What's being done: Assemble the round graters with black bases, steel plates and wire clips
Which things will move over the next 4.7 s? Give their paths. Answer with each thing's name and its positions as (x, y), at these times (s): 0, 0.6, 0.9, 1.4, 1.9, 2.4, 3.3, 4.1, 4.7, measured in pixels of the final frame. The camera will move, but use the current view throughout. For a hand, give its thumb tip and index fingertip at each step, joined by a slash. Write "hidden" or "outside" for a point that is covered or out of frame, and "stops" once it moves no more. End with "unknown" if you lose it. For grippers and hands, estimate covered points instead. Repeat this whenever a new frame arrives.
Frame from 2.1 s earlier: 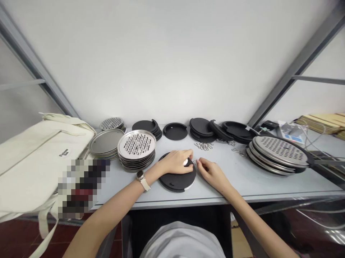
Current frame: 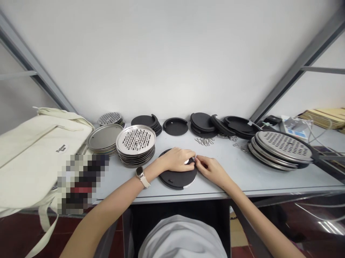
left hand: (193, 164)/(192, 161) (192, 165)/(193, 161) (193, 165)/(193, 161) (193, 166)/(193, 161) (193, 165)/(194, 162) (193, 163)/(194, 157) (193, 163)/(195, 158) (194, 163)/(197, 154) (194, 163)/(192, 160)

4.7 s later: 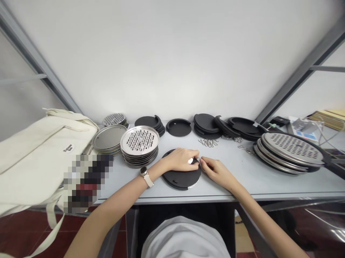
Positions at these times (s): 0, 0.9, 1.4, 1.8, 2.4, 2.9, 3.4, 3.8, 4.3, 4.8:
left hand: (198, 164)/(196, 161) (198, 164)/(196, 161) (199, 165)/(197, 162) (198, 165)/(197, 163) (198, 165)/(201, 153) (199, 167)/(203, 156) (199, 166)/(200, 158) (199, 166)/(197, 163) stops

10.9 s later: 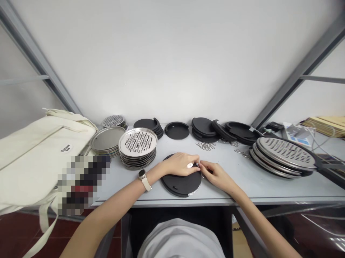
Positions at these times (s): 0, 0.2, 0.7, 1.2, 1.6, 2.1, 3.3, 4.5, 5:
left hand: (199, 170)/(198, 165) (199, 170)/(198, 165) (198, 168)/(197, 164) (198, 170)/(195, 164) (197, 170)/(195, 162) (197, 170)/(195, 165) (196, 164)/(197, 157) (197, 170)/(194, 166) (197, 171)/(195, 165)

